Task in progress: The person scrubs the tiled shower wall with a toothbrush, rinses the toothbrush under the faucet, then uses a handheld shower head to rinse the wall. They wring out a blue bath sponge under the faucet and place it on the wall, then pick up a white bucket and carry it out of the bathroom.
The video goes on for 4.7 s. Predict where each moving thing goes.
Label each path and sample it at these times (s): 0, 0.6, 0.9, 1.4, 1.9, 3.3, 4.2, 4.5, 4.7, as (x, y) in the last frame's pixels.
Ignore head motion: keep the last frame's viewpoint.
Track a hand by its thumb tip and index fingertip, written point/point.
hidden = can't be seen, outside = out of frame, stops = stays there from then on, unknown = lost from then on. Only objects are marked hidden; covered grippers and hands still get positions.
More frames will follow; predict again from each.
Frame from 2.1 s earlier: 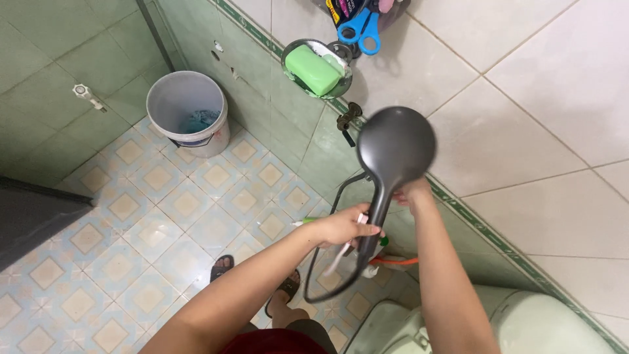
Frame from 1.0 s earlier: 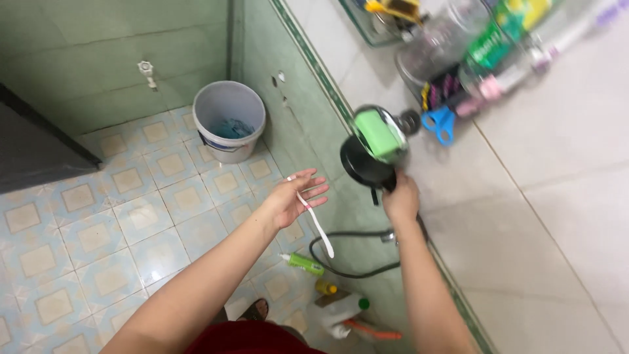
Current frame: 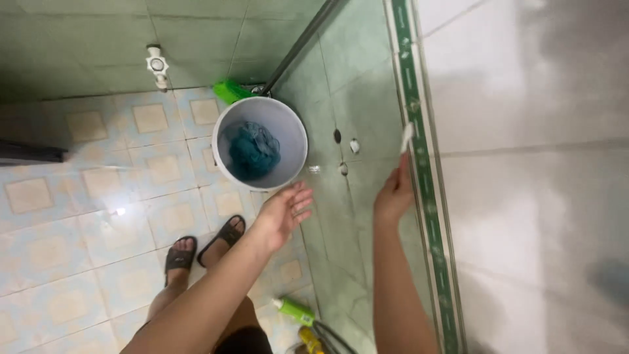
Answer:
white and pink toothbrush: (404, 152) (343, 162) (365, 165) (339, 160) (347, 175) (334, 169) (337, 145) (368, 145) (336, 160)
left hand: (295, 187)/(304, 185) (299, 164)/(306, 167) (299, 167)/(305, 169) (300, 164)/(306, 166) (310, 170)/(318, 172) (310, 159)/(319, 161) (307, 164)/(313, 167) stops
right hand: (394, 173)/(401, 157) (345, 172)/(347, 163) (357, 181)/(360, 167) (342, 172)/(343, 161) (348, 190)/(350, 178) (339, 181)/(339, 171) (341, 155)/(344, 147) (357, 161)/(360, 151) (341, 171)/(342, 160)

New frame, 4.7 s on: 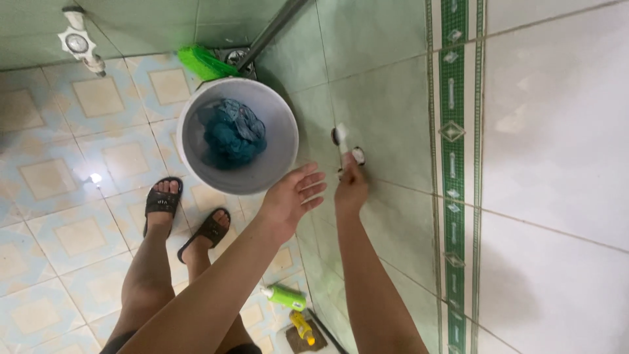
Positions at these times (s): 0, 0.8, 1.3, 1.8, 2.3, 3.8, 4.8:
white and pink toothbrush: (345, 153) (366, 119) (336, 115) (316, 122) (394, 122) (495, 100) (406, 107)
white plastic bucket: (238, 137) (238, 137) (238, 137) (260, 125) (197, 150) (221, 191) (221, 191)
left hand: (305, 170)/(313, 169) (291, 170)/(301, 168) (229, 145)/(216, 138) (207, 137)/(201, 124) (204, 128)/(186, 110) (386, 184)/(392, 173) (380, 174)/(387, 168)
right hand: (352, 168)/(354, 154) (366, 140)/(367, 127) (334, 134)/(336, 125) (318, 137)/(314, 132) (390, 145)/(386, 132) (465, 131)/(448, 129) (409, 124)/(399, 126)

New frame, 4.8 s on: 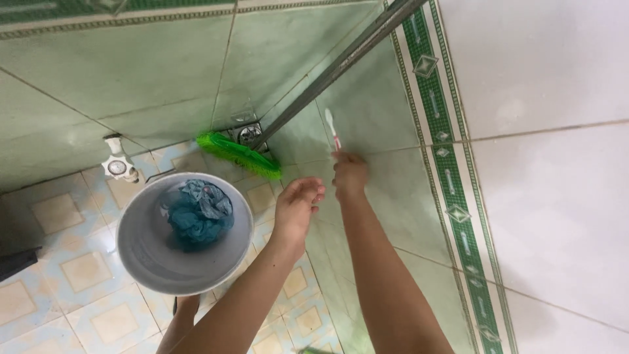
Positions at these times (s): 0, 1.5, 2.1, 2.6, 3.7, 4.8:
white and pink toothbrush: (335, 138) (343, 149) (347, 131) (366, 158) (320, 176) (329, 157)
left hand: (313, 189)/(320, 184) (306, 190)/(313, 188) (289, 192)/(296, 187) (284, 190)/(290, 188) (294, 195)/(301, 191) (282, 194)/(287, 191)
right hand: (342, 150)/(335, 153) (352, 169)/(341, 172) (343, 151)/(333, 160) (359, 179)/(351, 182) (328, 188)/(323, 195) (328, 173)/(327, 182)

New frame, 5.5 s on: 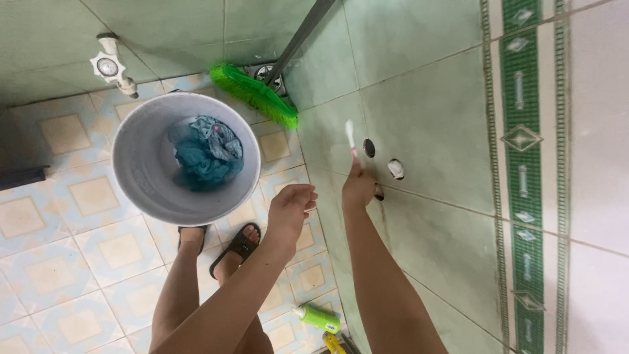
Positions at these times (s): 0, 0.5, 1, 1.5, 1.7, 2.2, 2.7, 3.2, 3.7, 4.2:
white and pink toothbrush: (354, 150) (342, 129) (343, 126) (358, 149) (335, 149) (324, 155) (337, 166) (327, 158) (331, 161) (318, 163)
left hand: (305, 192)/(313, 190) (284, 170)/(293, 169) (277, 179)/(284, 177) (281, 179)/(288, 178) (284, 181)/(290, 179) (288, 179)/(294, 176) (286, 183)/(292, 180) (285, 190)/(289, 186) (334, 178)/(331, 186) (326, 186)/(324, 193)
right hand: (357, 162)/(352, 178) (340, 149)/(334, 160) (339, 145)/(332, 159) (353, 165)/(342, 176) (338, 162)/(331, 175) (330, 167)/(323, 179) (338, 181)/(333, 189) (329, 173)/(325, 180) (324, 188)/(319, 186) (324, 189)/(322, 192)

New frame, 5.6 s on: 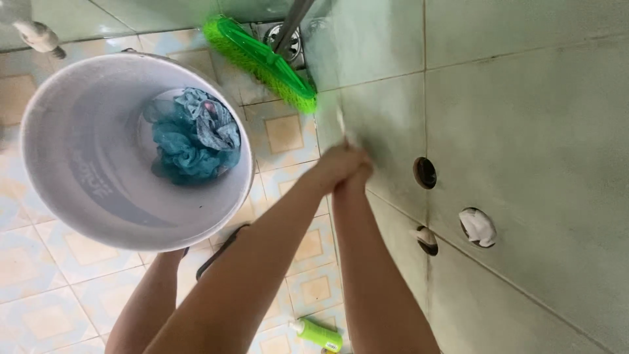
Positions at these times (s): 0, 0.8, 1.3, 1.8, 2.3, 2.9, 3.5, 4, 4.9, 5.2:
white and pink toothbrush: (345, 138) (386, 173) (500, 251) (487, 244) (472, 266) (509, 224) (519, 197) (492, 180) (521, 322) (471, 347)
left hand: (366, 157)/(352, 150) (393, 232)/(378, 195) (500, 348)/(488, 257) outside/(499, 280) outside/(480, 318) outside/(501, 280) outside/(512, 254) outside/(492, 251) outside outside
right hand: (360, 171)/(354, 171) (385, 193)/(380, 193) (463, 255)/(423, 262) (450, 256)/(421, 258) (456, 288)/(432, 285) (461, 297)/(439, 293) (436, 245)/(419, 244) (431, 238)/(418, 236) (486, 317)/(472, 295) outside

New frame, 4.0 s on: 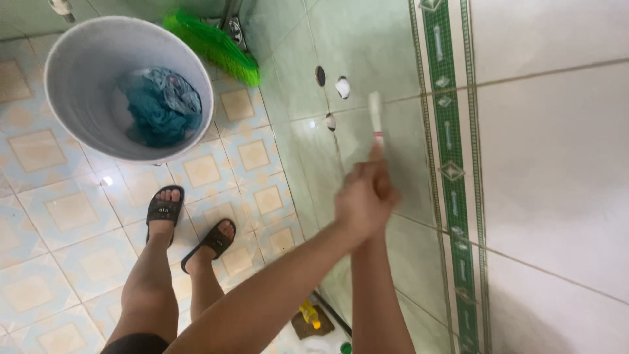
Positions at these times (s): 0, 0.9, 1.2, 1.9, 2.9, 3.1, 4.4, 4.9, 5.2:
white and pink toothbrush: (378, 135) (398, 189) (373, 198) (405, 220) outside outside outside outside outside
left hand: (393, 200)/(374, 156) (416, 255)/(393, 198) (401, 253)/(376, 210) (420, 292)/(397, 229) (260, 353)/outside outside outside outside outside
right hand: (367, 192)/(360, 194) (395, 207)/(386, 199) (412, 223)/(402, 208) (398, 253)/(384, 259) outside outside outside outside outside

